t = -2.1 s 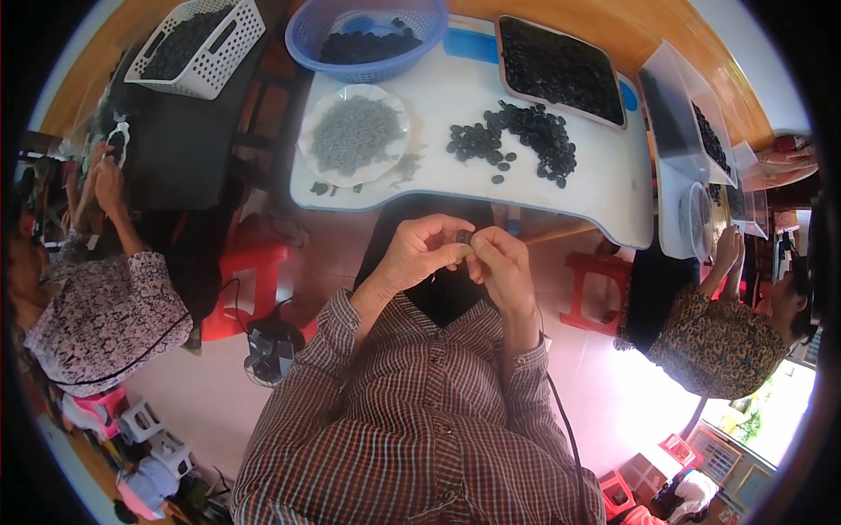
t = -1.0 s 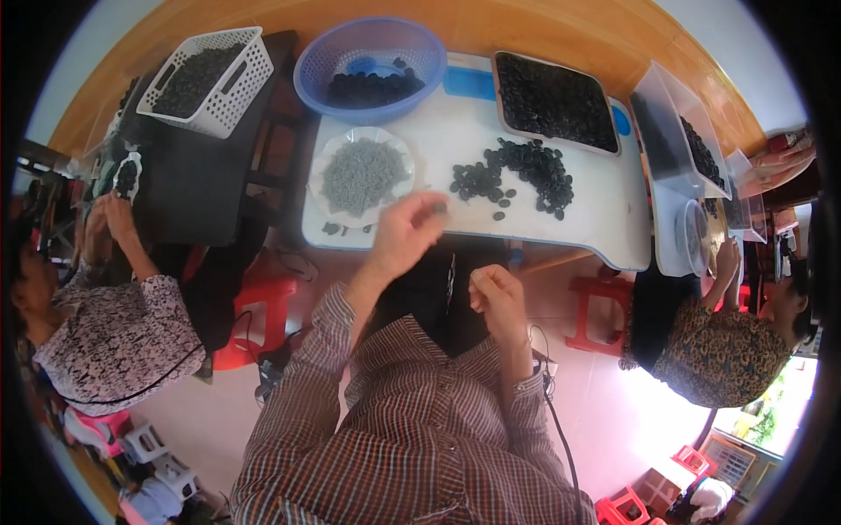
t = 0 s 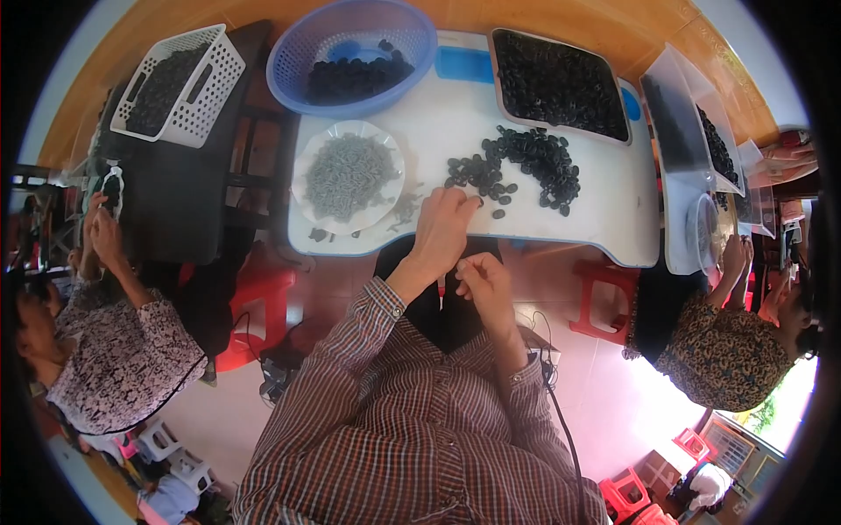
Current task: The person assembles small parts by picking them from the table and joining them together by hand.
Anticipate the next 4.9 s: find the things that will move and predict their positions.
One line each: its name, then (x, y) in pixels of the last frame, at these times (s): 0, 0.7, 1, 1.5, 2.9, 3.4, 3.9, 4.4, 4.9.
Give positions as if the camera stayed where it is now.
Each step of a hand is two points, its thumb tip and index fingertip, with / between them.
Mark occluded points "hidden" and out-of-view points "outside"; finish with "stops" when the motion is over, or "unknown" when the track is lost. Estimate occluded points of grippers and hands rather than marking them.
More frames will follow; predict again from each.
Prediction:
black oval plastic piece: hidden (479, 207) (479, 208) (479, 212) (482, 248) (485, 249) (469, 253) (462, 261) (458, 262)
left hand: (463, 219)/(475, 200) (447, 234)/(456, 215) (446, 238)/(452, 224) (449, 240)/(452, 228) (466, 243)/(467, 228) (462, 243)/(466, 235) (456, 254)/(459, 252) (452, 256)/(457, 257) (444, 254)/(451, 257)
right hand: (462, 264)/(461, 268) (484, 227)/(485, 219) (478, 217)/(482, 211) (483, 219)/(486, 218) (490, 251)/(484, 246) (493, 250)/(486, 245) (479, 255)/(474, 246) (472, 260)/(465, 255) (471, 262)/(464, 260)

